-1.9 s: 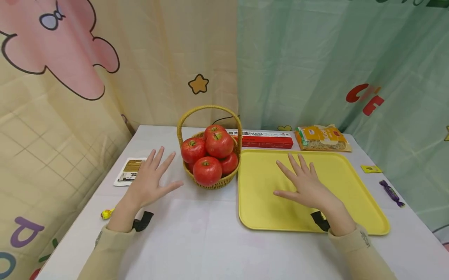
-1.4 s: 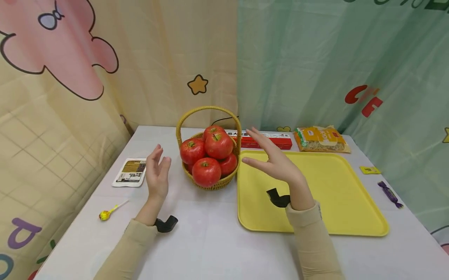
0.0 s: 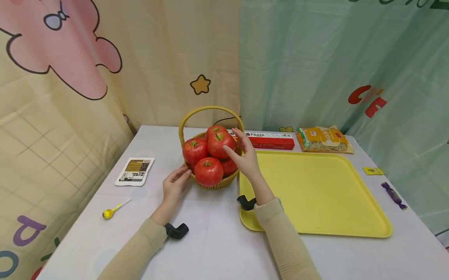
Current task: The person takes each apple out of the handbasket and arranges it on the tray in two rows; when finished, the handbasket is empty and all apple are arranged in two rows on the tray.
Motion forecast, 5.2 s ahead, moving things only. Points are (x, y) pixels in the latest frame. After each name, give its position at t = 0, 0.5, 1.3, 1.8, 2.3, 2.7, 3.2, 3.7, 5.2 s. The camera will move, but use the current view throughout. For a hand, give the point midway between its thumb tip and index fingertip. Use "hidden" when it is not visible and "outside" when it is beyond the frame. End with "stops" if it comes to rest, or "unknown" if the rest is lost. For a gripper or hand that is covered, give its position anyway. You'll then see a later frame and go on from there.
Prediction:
red apple: (221, 145) (221, 145) (221, 145) (221, 145) (225, 140) (251, 132) (255, 146) (253, 153) (253, 155)
right hand: (227, 137) (222, 140) (222, 142) (222, 142) (226, 139) (257, 131) (258, 143) (254, 150) (222, 151)

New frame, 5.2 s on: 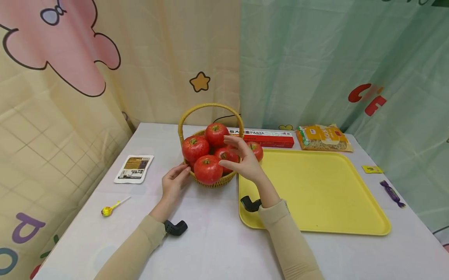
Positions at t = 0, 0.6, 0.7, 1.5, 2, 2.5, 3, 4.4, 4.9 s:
red apple: (208, 170) (208, 170) (208, 170) (208, 169) (208, 169) (208, 169) (208, 170) (209, 171) (219, 169)
right hand: (221, 149) (210, 158) (208, 160) (200, 165) (200, 165) (200, 167) (200, 169) (202, 171) (212, 170)

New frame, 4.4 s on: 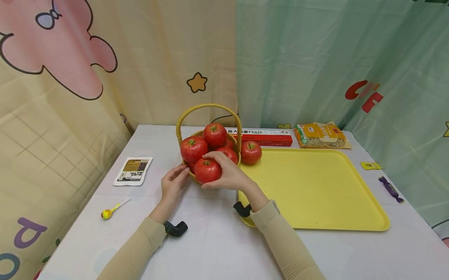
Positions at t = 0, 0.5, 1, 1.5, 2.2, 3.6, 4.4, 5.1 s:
red apple: (208, 171) (218, 170) (250, 152) (276, 147) (278, 154) hidden (277, 153) (277, 153)
right hand: (201, 172) (210, 170) (244, 150) (273, 144) (277, 151) (264, 127) (208, 144) (198, 144)

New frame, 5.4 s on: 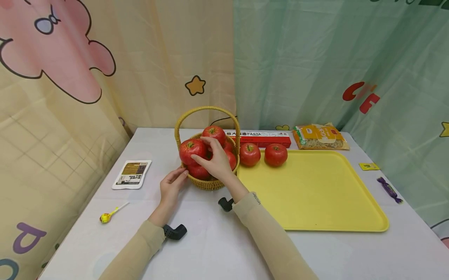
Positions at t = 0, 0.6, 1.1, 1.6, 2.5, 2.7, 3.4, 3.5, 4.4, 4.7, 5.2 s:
red apple: (193, 152) (193, 152) (192, 152) (192, 153) (191, 153) (191, 153) (194, 153) (197, 153) (287, 131) (304, 141) (304, 153)
right hand: (195, 147) (191, 146) (188, 147) (187, 149) (187, 150) (187, 150) (189, 150) (192, 150) (286, 128) (303, 137) (304, 149)

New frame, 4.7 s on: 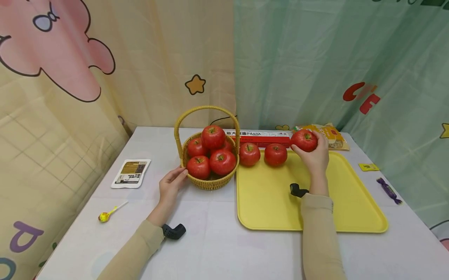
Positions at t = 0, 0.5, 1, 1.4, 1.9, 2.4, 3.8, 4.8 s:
red apple: (304, 142) (304, 154) stops
right hand: (303, 137) (304, 149) (305, 149) (304, 136) (259, 131) (231, 146) (220, 158) (219, 161)

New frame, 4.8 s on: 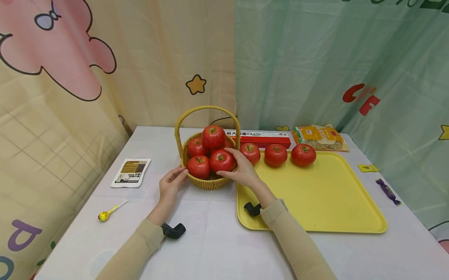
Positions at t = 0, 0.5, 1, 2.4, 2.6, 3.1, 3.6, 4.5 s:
red apple: (222, 162) (222, 162) (222, 162) (268, 135) (304, 128) (340, 142) (333, 155) (327, 156)
right hand: (219, 161) (218, 161) (218, 161) (267, 135) (302, 126) (342, 137) (335, 148) (325, 112)

